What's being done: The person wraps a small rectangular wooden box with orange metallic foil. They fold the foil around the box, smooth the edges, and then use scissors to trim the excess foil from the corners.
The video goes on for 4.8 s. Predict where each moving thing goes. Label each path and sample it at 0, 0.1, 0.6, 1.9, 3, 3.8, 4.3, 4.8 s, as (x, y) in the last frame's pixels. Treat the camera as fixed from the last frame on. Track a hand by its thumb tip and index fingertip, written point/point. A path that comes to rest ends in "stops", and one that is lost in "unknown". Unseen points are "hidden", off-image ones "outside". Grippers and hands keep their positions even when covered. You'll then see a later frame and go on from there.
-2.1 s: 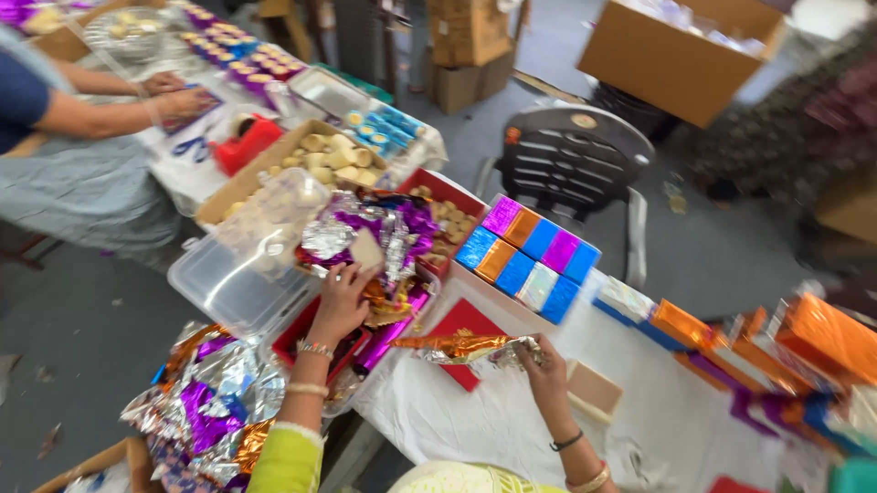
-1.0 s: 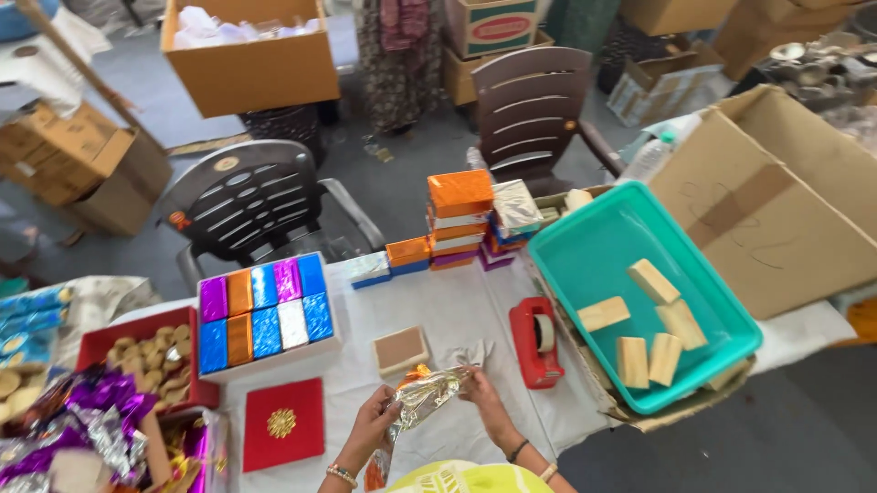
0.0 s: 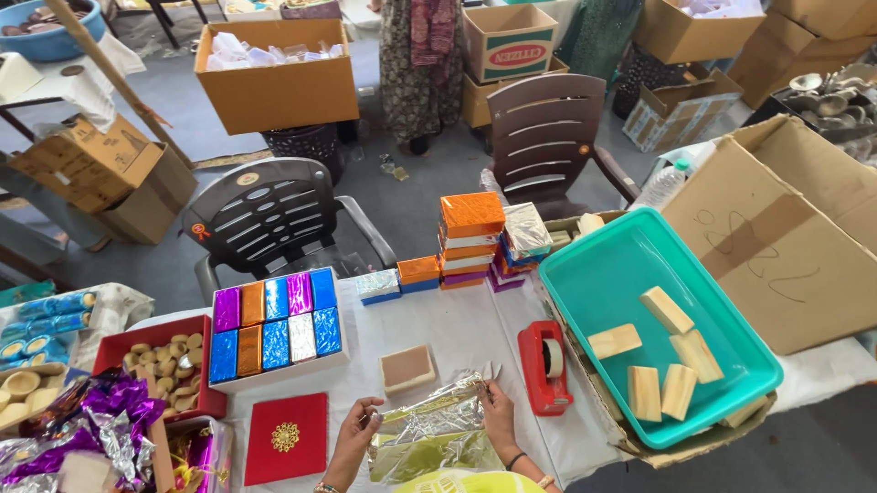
orange and silver foil sheet: (432, 431) (429, 426) (423, 418) (438, 380) (422, 389) (425, 380) (418, 408) (409, 427)
left hand: (385, 418)/(383, 403) (379, 418)/(378, 404) (375, 420)/(374, 397) (410, 406)/(402, 383) (381, 379)/(382, 384) (390, 407)/(386, 412) (378, 424)/(377, 432) (378, 448)/(373, 459)
right hand: (477, 385)/(473, 387) (474, 385)/(471, 387) (476, 387)/(474, 383) (475, 361)/(470, 362) (456, 354)/(456, 355) (473, 372)/(460, 372) (457, 409)/(458, 418) (449, 425)/(454, 414)

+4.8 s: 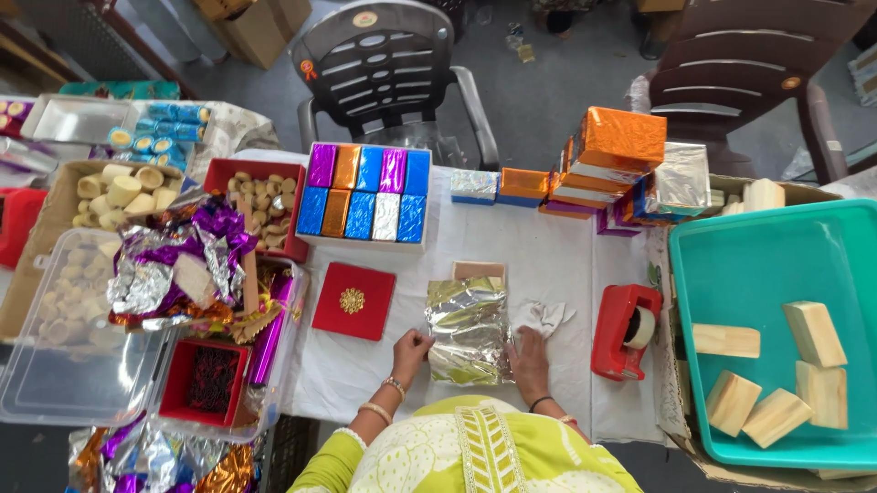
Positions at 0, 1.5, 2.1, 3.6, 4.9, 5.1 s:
orange and silver foil sheet: (467, 330) (460, 335) (458, 323) (488, 293) (473, 292) (477, 291)
left hand: (433, 337)/(426, 345) (426, 349)/(418, 335) (422, 347)/(422, 342) (454, 356)/(460, 351) (465, 345)/(472, 334) (461, 341)/(466, 329)
right hand: (508, 344)/(516, 335) (466, 361)/(467, 338) (466, 359)/(469, 339) (476, 339)/(468, 320) (481, 345)/(485, 335) (480, 347)/(484, 339)

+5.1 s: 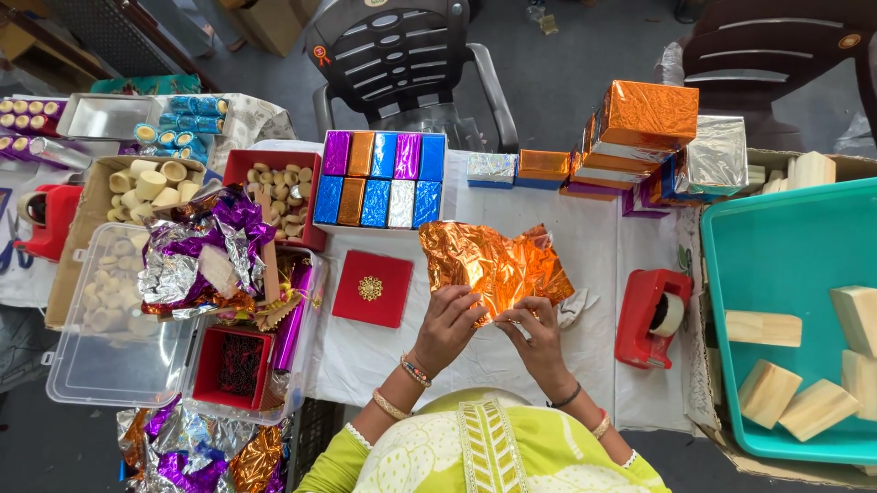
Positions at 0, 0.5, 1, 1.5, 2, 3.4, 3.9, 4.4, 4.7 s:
orange and silver foil sheet: (495, 267) (509, 269) (500, 267) (518, 278) (484, 280) (480, 319) (480, 319) (473, 302) (469, 298)
left hand: (479, 318)/(483, 306) (478, 323)/(481, 313) (477, 327)/(483, 314) (479, 329)/(485, 316) (461, 301)/(455, 298) (437, 336)/(445, 315) (479, 360)/(487, 327) (502, 339)/(499, 330) (487, 327)/(493, 320)
right hand: (499, 324)/(503, 316) (497, 328)/(502, 312) (497, 330)/(498, 323) (501, 333)/(498, 325) (521, 326)/(532, 319) (516, 322)/(518, 314) (518, 329)/(525, 318) (503, 331)/(510, 314) (488, 331)/(498, 315)

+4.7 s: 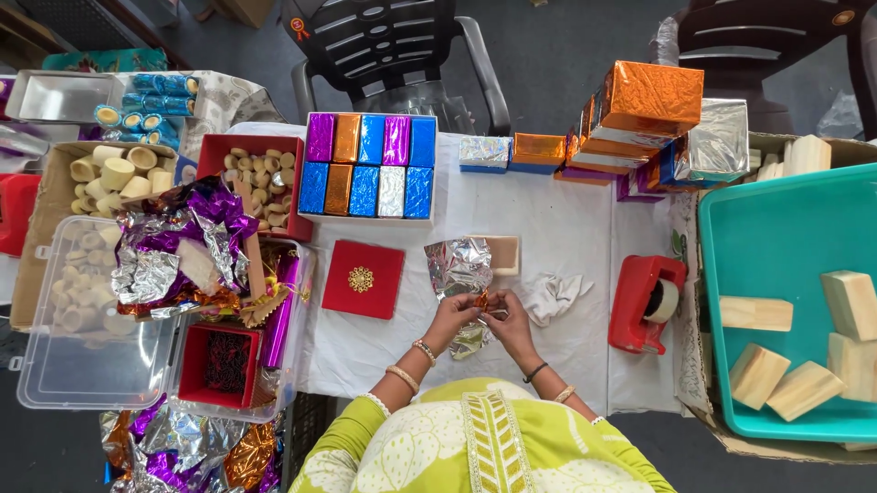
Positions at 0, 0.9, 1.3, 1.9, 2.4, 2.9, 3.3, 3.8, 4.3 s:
orange and silver foil sheet: (460, 281) (452, 278) (454, 275) (458, 277) (464, 279) (484, 305) stops
left hand: (479, 309)/(485, 301) (476, 306)/(478, 304) (479, 306)/(480, 306) (479, 305)/(480, 307) (478, 306)/(477, 308) (474, 330)/(478, 310) (460, 343)/(473, 315) stops
right hand: (480, 314)/(490, 298) (481, 309)/(484, 300) (486, 309)/(490, 303) (489, 309)/(492, 306) (511, 292)/(510, 290) (518, 294)/(519, 287) (506, 267)/(517, 254) (512, 261)/(516, 253) (513, 259)/(507, 250)

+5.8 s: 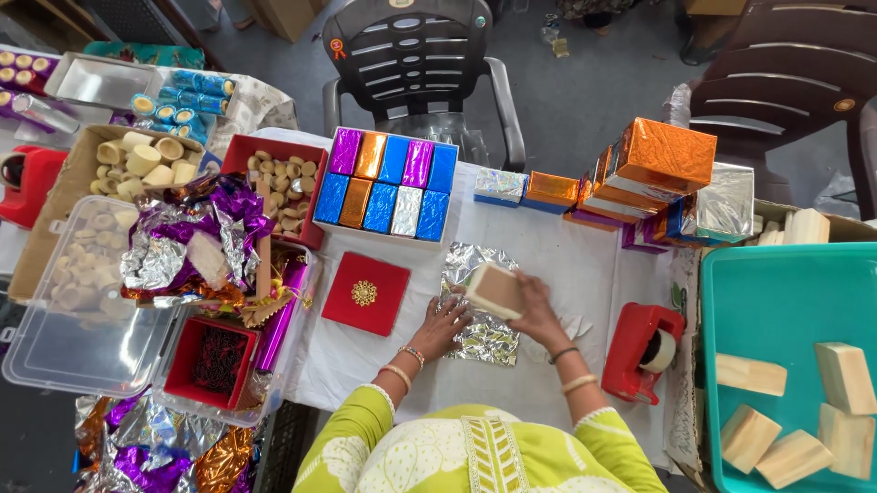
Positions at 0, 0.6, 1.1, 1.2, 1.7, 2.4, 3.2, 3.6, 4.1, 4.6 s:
orange and silver foil sheet: (477, 318) (477, 322) (479, 321) (480, 320) (480, 319) (476, 319) (477, 305) (484, 326) (489, 285) (483, 292)
small rectangular wooden box: (496, 290) (478, 293) (480, 294) (479, 294) (479, 294) (474, 295) (541, 283) (550, 286) stops
left hand: (458, 347)/(471, 318) (449, 370)/(456, 338) (444, 340)/(449, 335) (444, 342)/(448, 337) (446, 339)/(449, 333) (445, 344)/(447, 341) (443, 351)/(445, 346) (455, 327)/(453, 325) (459, 244)/(450, 233) (459, 304)/(465, 289)
right hand: (506, 321)/(517, 267) (492, 323)/(487, 272) (494, 322)/(487, 274) (494, 322)/(487, 274) (494, 322)/(488, 272) (490, 324)/(485, 274) (541, 315)/(566, 272) (511, 313)/(507, 310) (502, 316)/(498, 307) (501, 328)/(500, 324)

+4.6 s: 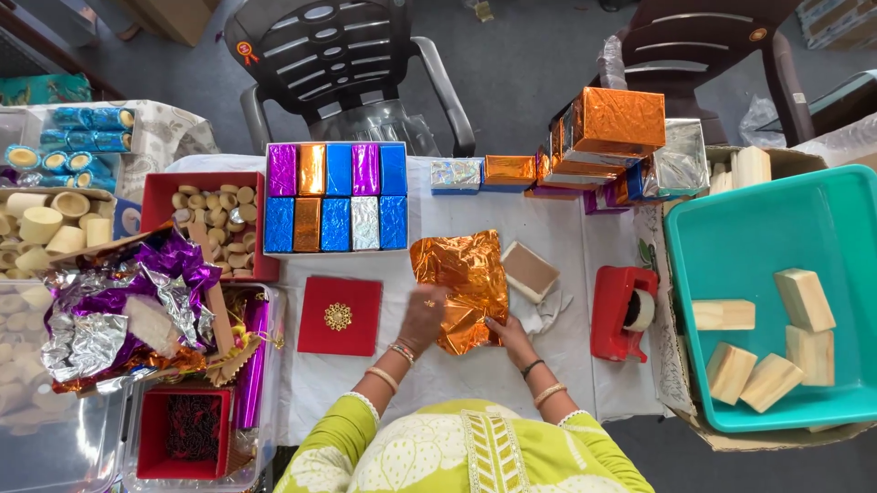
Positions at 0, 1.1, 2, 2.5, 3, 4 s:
orange and silver foil sheet: (463, 288) (451, 288) (460, 267) (464, 262) stops
small rectangular wooden box: (529, 271) (488, 276) (456, 295) (465, 290) (466, 288) (468, 281)
left hand: (443, 305)/(446, 290) (454, 333)/(464, 305) (431, 342)/(434, 330) (439, 353)/(440, 339) (447, 332)/(442, 327) (447, 296)/(436, 291)
right hand: (487, 318)/(485, 313) (489, 317)/(500, 253) (473, 321)/(457, 270) (472, 317)/(482, 268) (475, 312)/(484, 270) (493, 289)/(499, 292)

